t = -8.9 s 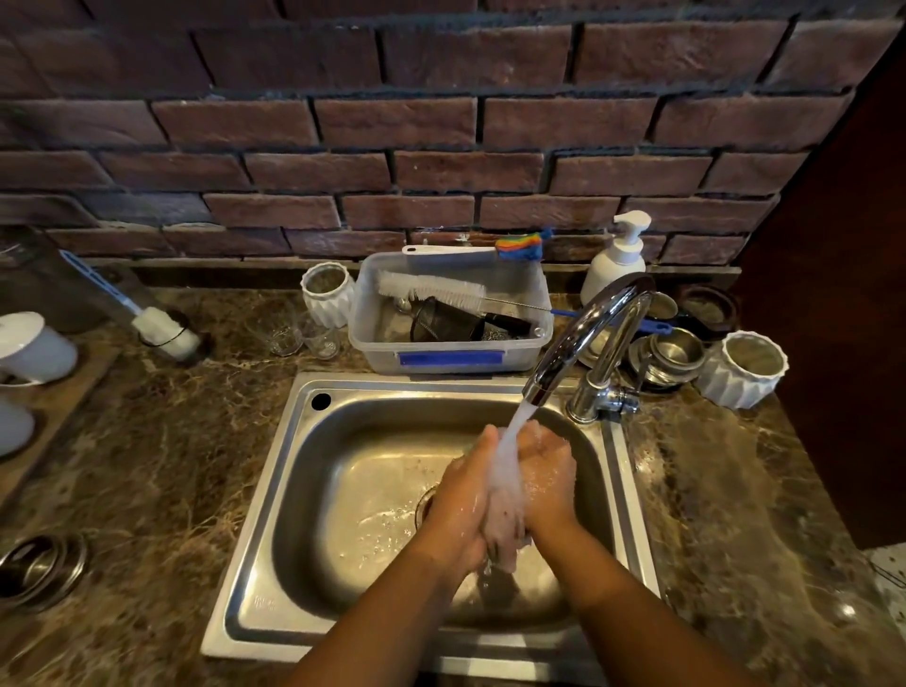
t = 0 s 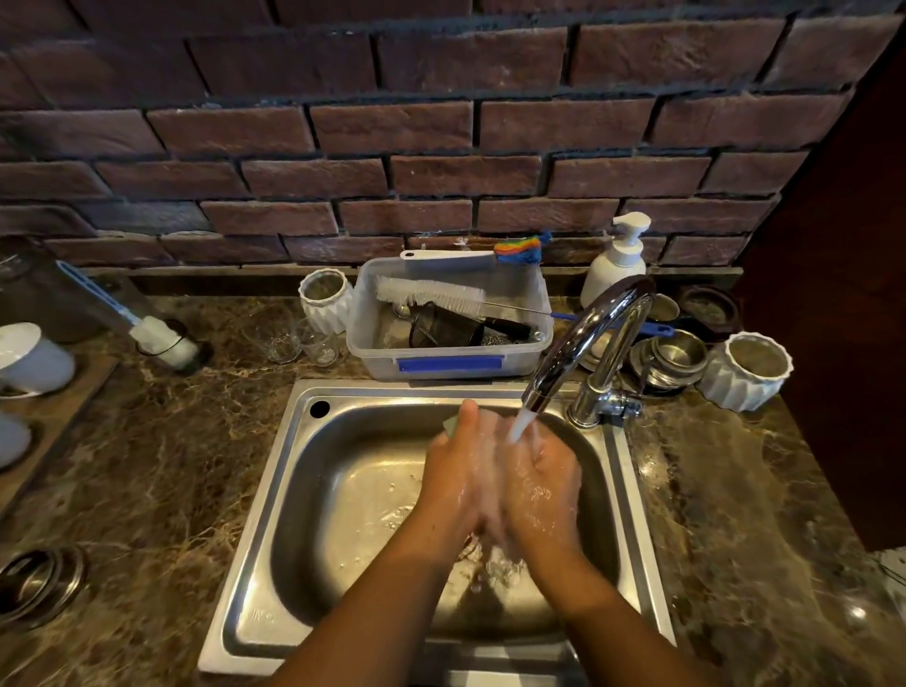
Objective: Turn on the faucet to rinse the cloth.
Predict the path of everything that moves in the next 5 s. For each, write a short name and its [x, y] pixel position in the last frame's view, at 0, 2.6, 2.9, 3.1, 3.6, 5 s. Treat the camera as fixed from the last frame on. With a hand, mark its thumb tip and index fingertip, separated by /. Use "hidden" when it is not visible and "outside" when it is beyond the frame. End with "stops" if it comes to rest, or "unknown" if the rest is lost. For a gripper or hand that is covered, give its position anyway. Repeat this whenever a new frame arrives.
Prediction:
pink and green cloth: [491, 482] hidden [483, 499] [491, 510] [477, 495] [479, 499]

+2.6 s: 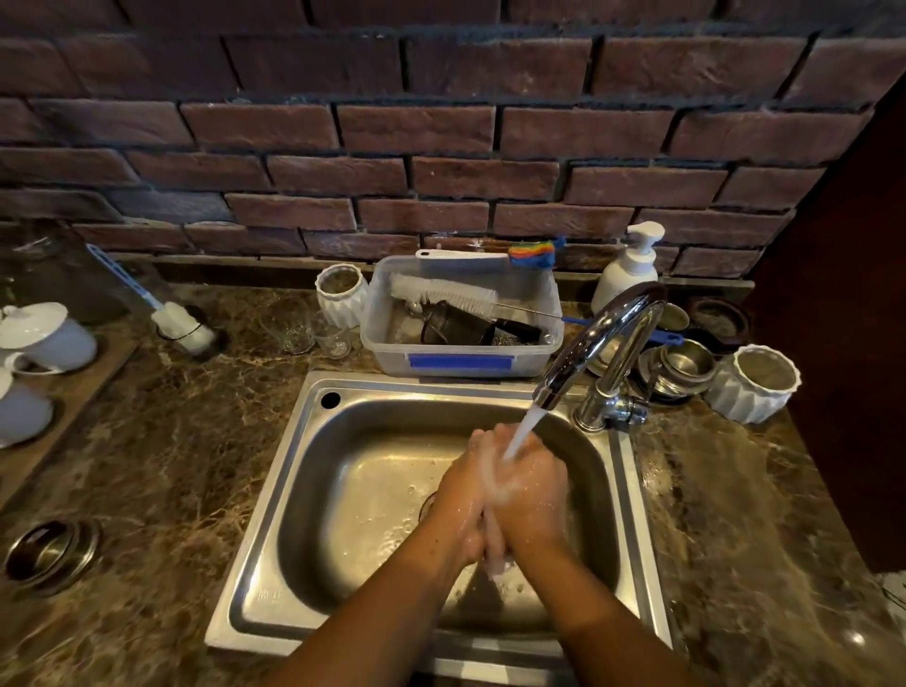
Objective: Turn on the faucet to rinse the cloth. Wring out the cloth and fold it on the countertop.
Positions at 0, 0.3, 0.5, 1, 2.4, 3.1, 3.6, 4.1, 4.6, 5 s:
pink and green cloth: hidden [490, 492] [497, 503] [485, 487] [486, 492] [512, 507] [512, 496] [518, 490] [515, 498] [511, 497]

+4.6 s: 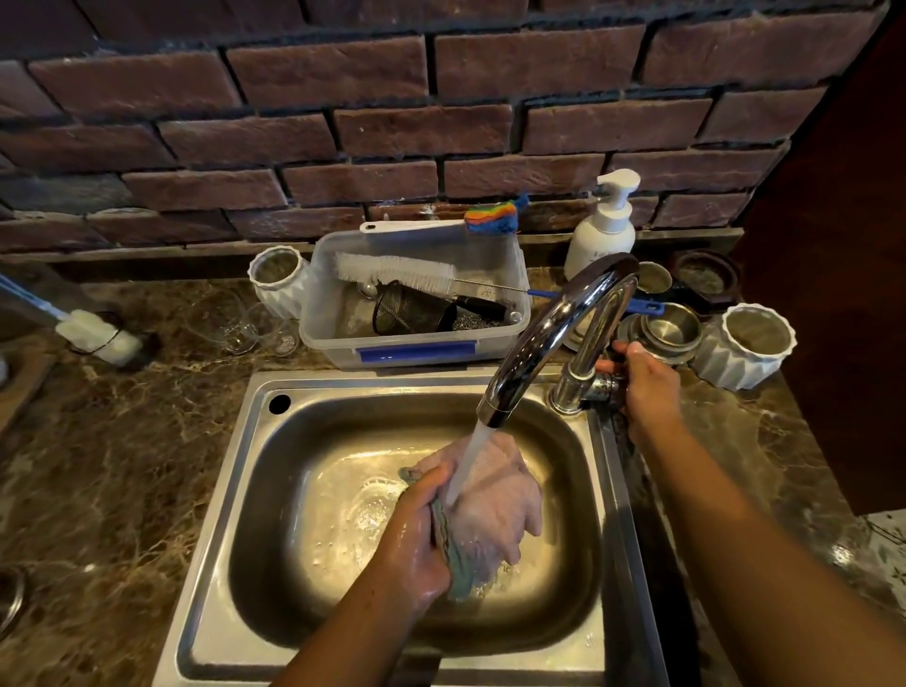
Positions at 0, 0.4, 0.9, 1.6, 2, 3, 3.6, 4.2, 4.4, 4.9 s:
pink and green cloth: [481, 507] [475, 510] [409, 562] [312, 520] [337, 507] [331, 505] [364, 536] [360, 488] [346, 498] [337, 503]
left hand: [454, 465]/[489, 462] [459, 471]/[486, 466] [346, 526]/[417, 515] [270, 506]/[289, 476] [272, 482]/[264, 439] [275, 485]/[264, 495] [347, 449]/[364, 436] [302, 412]/[354, 431] [331, 442]/[405, 416] [355, 371]/[388, 364]
right hand: [634, 347]/[611, 346] [615, 344]/[597, 354] [466, 479]/[432, 497] [340, 474]/[337, 461] [376, 483]/[425, 391] [386, 472]/[370, 468] [378, 532]/[360, 498] [325, 476]/[307, 456] [303, 491]/[273, 489] [374, 431]/[276, 468]

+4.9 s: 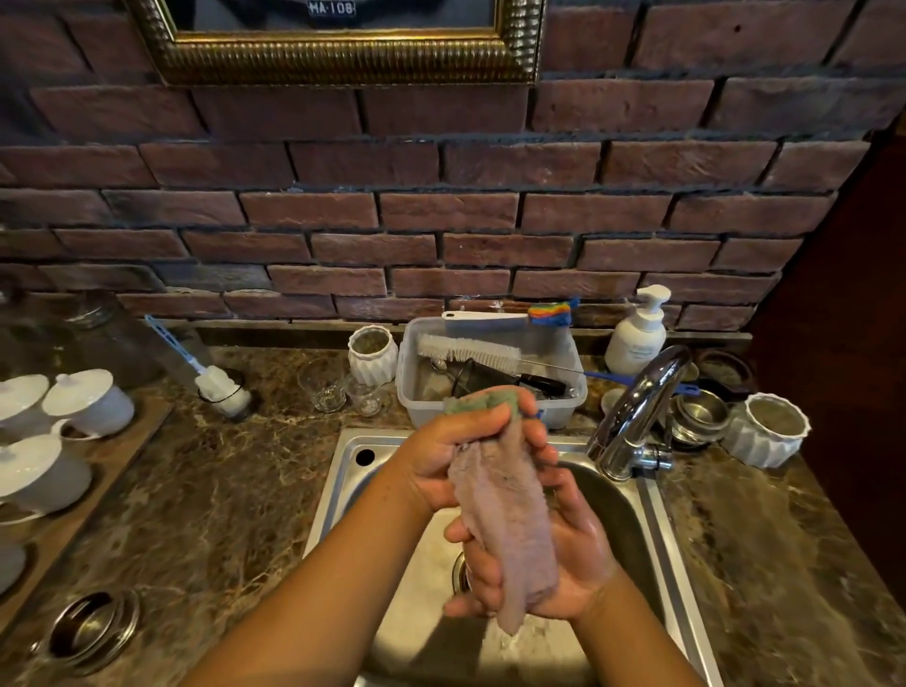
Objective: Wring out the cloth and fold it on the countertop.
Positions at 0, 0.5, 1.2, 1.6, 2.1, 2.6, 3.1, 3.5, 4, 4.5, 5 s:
pink and green cloth: [501, 503] [487, 474] [482, 511] [468, 501] [466, 480] [470, 500] [458, 519] [445, 543] outside outside outside
left hand: [525, 407]/[544, 405] [519, 395]/[537, 399] [502, 418]/[495, 448] [484, 402]/[479, 432] [486, 383]/[481, 415] [476, 416]/[469, 440] [465, 431]/[460, 462] [444, 438]/[465, 476] [358, 612]/[463, 561] outside/[470, 600] outside
right hand: [527, 453]/[436, 484] [474, 493]/[442, 502] [462, 522]/[475, 533] [446, 514]/[456, 535] [458, 473]/[476, 526] [462, 488]/[480, 523] [452, 522]/[460, 544] [440, 581]/[447, 593] outside outside outside

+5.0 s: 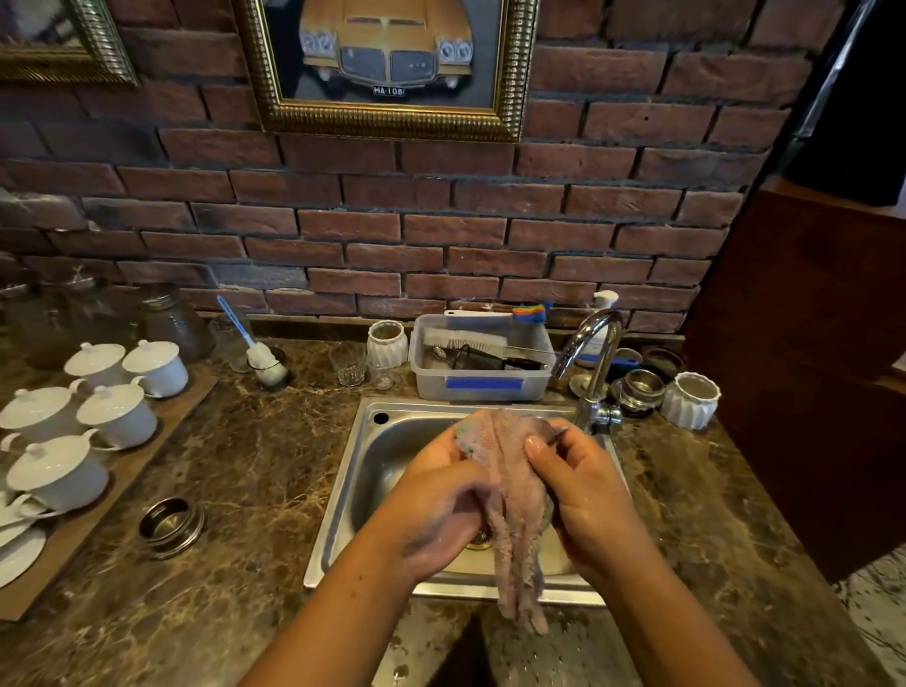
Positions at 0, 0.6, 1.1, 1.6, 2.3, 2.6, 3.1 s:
pink and green cloth: [510, 496] [515, 515] [496, 509] [495, 529] [582, 535] [654, 546] [681, 579]
left hand: [507, 472]/[523, 433] [482, 501]/[519, 455] [489, 470]/[505, 450] [490, 447]/[511, 463] [544, 508]/[577, 490] [628, 509]/[659, 498] [661, 556]/[692, 517]
right hand: [522, 437]/[511, 426] [549, 455]/[542, 436] [527, 481]/[541, 464] [482, 502]/[489, 511] [633, 517]/[645, 530] [722, 478]/[744, 485] [663, 546]/[689, 545]

